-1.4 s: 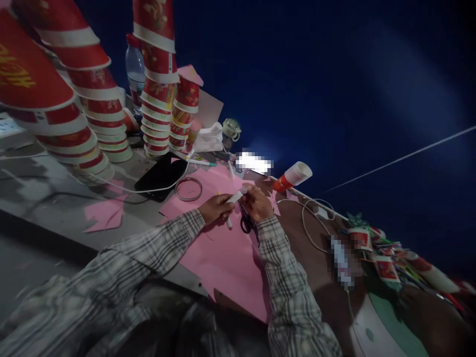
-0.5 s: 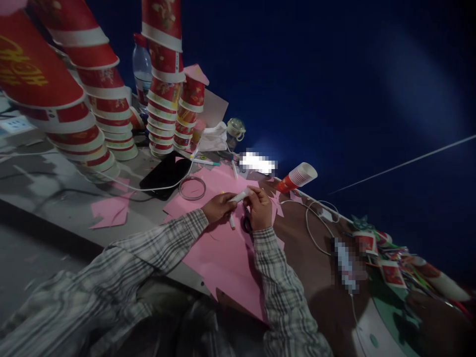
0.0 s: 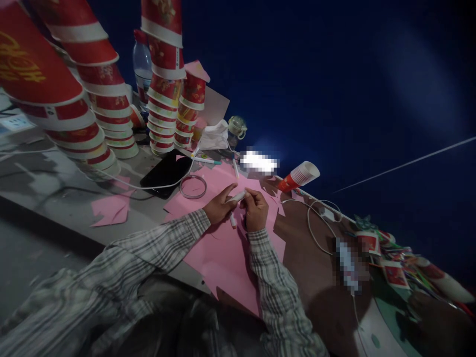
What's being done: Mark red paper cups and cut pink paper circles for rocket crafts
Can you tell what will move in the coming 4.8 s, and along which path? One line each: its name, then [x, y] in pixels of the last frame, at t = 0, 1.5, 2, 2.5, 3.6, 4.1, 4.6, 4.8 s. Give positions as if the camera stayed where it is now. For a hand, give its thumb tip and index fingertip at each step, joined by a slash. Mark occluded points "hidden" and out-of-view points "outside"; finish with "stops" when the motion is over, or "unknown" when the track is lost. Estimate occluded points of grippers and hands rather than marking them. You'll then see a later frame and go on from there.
red paper cup with gold pattern: hidden hidden [305, 170] [297, 159] [223, 182] [220, 180] [228, 189] [226, 191]
white marker with orange end: [233, 220] [233, 220] [233, 220] [233, 220] [233, 220] [237, 206] [242, 220] [239, 221]
white glue stick: [238, 197] [235, 168] stops
left hand: [239, 202]/[236, 184] [232, 191]/[236, 188] [233, 192]/[237, 191] [241, 202]/[236, 181] [233, 187]/[223, 174] [229, 178]/[221, 171] [225, 173]/[236, 183] [224, 174]/[238, 190]
right hand: [245, 192]/[244, 190] [298, 168]/[298, 165] [306, 174]/[306, 172] [312, 164]/[301, 172] [252, 207]/[250, 207] [236, 215]/[235, 207] [238, 214]/[235, 202] [225, 226]/[232, 201]

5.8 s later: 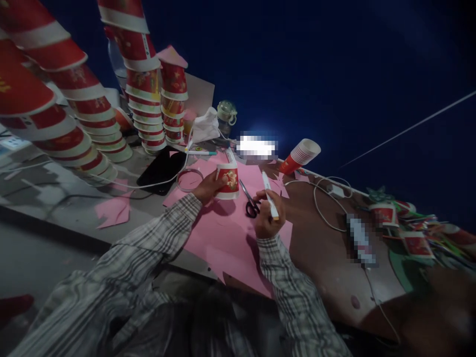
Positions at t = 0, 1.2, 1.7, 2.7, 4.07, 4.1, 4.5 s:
red paper cup with gold pattern: [227, 181] hidden [238, 194] stops
white marker with orange end: [270, 196] [259, 207] [262, 218] [260, 217] [266, 212] stops
right hand: [263, 202]/[260, 193] [251, 206]/[252, 192] [252, 209]/[250, 202] [250, 206]/[246, 201] [257, 203]/[254, 199] [256, 203]/[254, 199] [254, 206]/[251, 203]

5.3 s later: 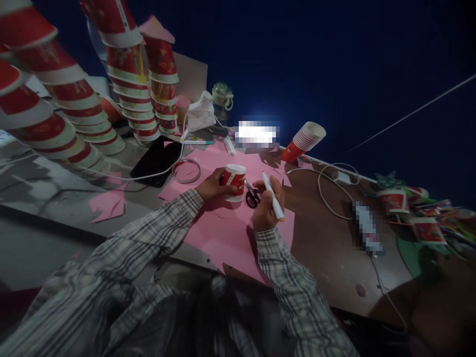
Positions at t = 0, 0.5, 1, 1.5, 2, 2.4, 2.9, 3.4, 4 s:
white marker with orange end: [273, 197] [263, 195] [261, 196] [256, 199] [255, 208] [257, 207] [257, 207] [259, 206] [263, 204]
right hand: [265, 191]/[264, 179] [255, 191]/[259, 178] [250, 192]/[256, 180] [247, 196]/[249, 182] [244, 202]/[242, 189] [246, 199]/[245, 187] [247, 198]/[244, 188] [249, 196]/[246, 188] [254, 193]/[250, 187]

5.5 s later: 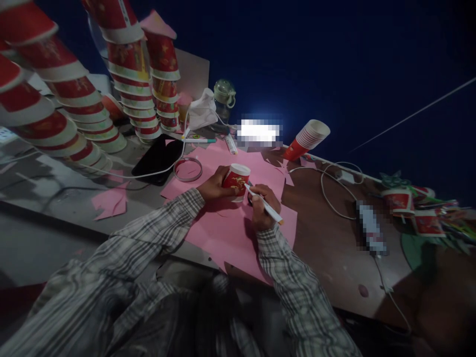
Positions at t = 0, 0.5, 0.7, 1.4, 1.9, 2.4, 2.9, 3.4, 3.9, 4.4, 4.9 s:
red paper cup with gold pattern: [237, 180] [237, 178] [237, 178] [237, 178] [240, 183] [247, 179] [244, 181] stops
white marker with orange end: [266, 205] [255, 206] [253, 206] [256, 206] [265, 195] [263, 195] [258, 196] [265, 197] [262, 207] stops
left hand: [240, 192]/[237, 173] [241, 195]/[235, 165] [241, 195]/[236, 165] [241, 194]/[234, 165] [243, 193]/[243, 174] [243, 191]/[242, 170] [245, 201]/[243, 169] [245, 197]/[240, 171] stops
right hand: [255, 195]/[250, 190] [244, 199]/[242, 187] [242, 198]/[240, 187] [246, 197]/[245, 186] [256, 184]/[259, 174] [247, 187]/[265, 174] [245, 188]/[255, 179] [256, 191]/[259, 177] [254, 196]/[249, 183] [253, 193]/[251, 181] [253, 195]/[249, 185]

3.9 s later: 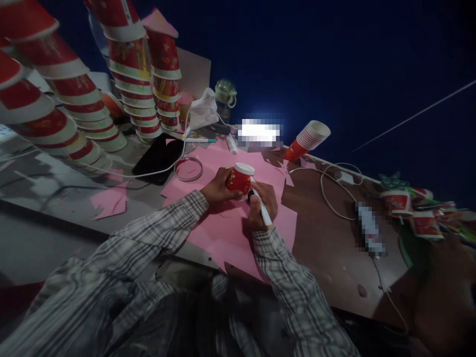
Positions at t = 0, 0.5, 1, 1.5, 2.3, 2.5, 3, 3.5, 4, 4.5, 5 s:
white marker with orange end: [263, 207] [262, 204] [262, 205] [265, 203] [262, 204] [266, 203] [268, 202] [270, 199] [267, 194] [260, 196] [267, 197]
right hand: [254, 196]/[249, 183] [253, 193]/[251, 181] [253, 195]/[250, 185] [257, 191]/[254, 183] [253, 195]/[249, 186] [257, 193]/[253, 185] [259, 191]/[255, 182] [264, 184]/[263, 173] [249, 188]/[264, 173] [246, 190]/[259, 174] [257, 190]/[267, 175]

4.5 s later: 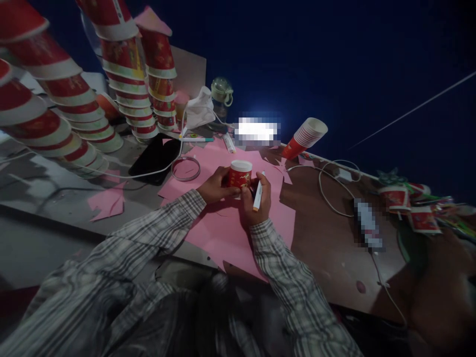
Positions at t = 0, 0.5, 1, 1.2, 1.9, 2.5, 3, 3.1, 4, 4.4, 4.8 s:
white marker with orange end: [258, 194] [265, 195] [261, 197] [262, 196] [258, 197] [260, 202] [253, 201] [253, 201] [263, 202] [266, 202] [270, 200]
right hand: [243, 188]/[256, 173] [255, 188]/[264, 174] [251, 189]/[261, 173] [252, 189]/[261, 174] [247, 191]/[255, 174] [248, 195]/[250, 185] [242, 195]/[243, 185] [242, 195]/[243, 186] [252, 192]/[248, 192] [254, 192]/[250, 197] [258, 190]/[254, 196]

